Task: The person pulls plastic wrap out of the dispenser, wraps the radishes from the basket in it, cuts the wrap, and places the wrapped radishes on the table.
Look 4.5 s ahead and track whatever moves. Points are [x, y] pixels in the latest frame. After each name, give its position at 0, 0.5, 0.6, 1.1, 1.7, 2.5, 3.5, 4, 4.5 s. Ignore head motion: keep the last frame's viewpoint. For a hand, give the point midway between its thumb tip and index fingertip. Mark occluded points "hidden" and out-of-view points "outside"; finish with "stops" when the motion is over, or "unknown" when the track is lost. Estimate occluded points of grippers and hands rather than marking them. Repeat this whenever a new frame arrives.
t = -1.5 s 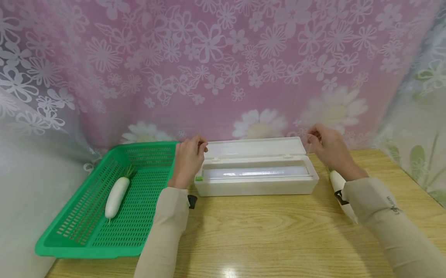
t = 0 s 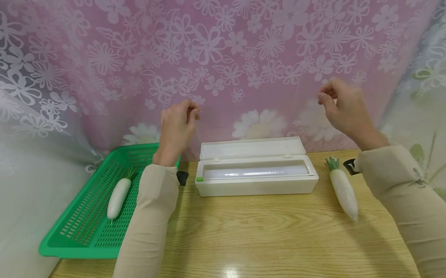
clear plastic wrap sheet: [257, 139] [258, 133] [258, 133] [261, 140] [265, 161] [267, 211] [263, 228] stops
left hand: [203, 111] [200, 101] [200, 104] [198, 113] [196, 161] [207, 261] outside stops
right hand: [324, 94] [331, 83] [334, 87] [345, 97] [365, 141] [360, 253] outside outside outside

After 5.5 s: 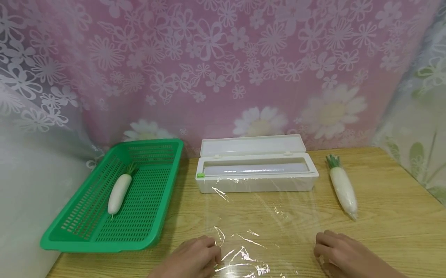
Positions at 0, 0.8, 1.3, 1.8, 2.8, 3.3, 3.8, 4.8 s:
left hand: [221, 265] [209, 246] [174, 195] [155, 180] [132, 176] [128, 181] unknown
right hand: [322, 263] [314, 266] stops

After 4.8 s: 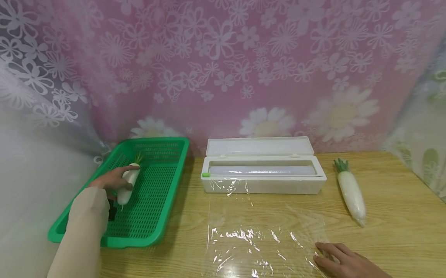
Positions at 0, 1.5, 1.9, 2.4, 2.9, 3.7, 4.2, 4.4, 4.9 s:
white radish with green leaves: [129, 182] [150, 177] [161, 177] [172, 171] [181, 169] [203, 173] [222, 181] [227, 183] [239, 193]
left hand: [141, 177] [166, 165] [174, 165] [181, 162] [189, 161] [211, 169] [229, 181] [233, 185] [245, 198]

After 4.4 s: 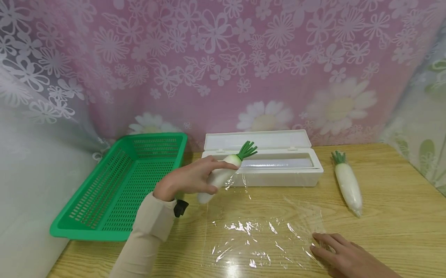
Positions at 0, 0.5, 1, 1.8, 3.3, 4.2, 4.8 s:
white radish with green leaves: [221, 176] [234, 186] [246, 195] [258, 211] [266, 228] stops
left hand: [230, 179] [242, 192] [254, 203] [260, 219] [271, 239] [258, 238] [225, 246]
right hand: [315, 261] [315, 260] [316, 259] [318, 258] [316, 260] [330, 264] [338, 272]

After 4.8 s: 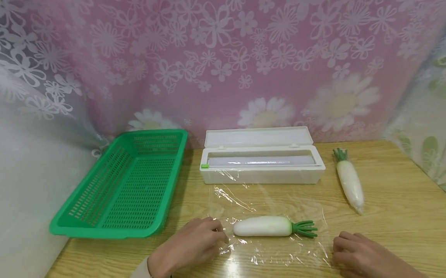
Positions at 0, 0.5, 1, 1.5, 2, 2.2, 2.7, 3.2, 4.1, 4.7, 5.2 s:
clear plastic wrap sheet: [266, 221] [266, 221] [266, 220] [267, 213] [267, 209] stops
left hand: [226, 244] [216, 261] [216, 258] [215, 247] [214, 235] [214, 233] [215, 227] [216, 222] [216, 229] stops
right hand: [340, 270] [340, 274] [335, 267] [341, 246] [340, 230] [340, 226] [337, 222] [334, 218] [328, 222] stops

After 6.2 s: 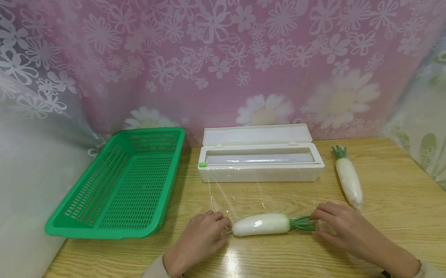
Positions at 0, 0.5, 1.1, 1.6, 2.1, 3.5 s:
white radish with green leaves: [264, 224] [264, 224] [264, 221] [263, 214] [263, 208] [260, 205]
clear plastic wrap sheet: [263, 206] [264, 206] [263, 203] [262, 200] [262, 196] [261, 194]
left hand: [233, 232] [231, 231] [229, 225] [227, 215] [228, 207] [229, 207]
right hand: [316, 227] [318, 226] [317, 224] [318, 213] [313, 206] [310, 208]

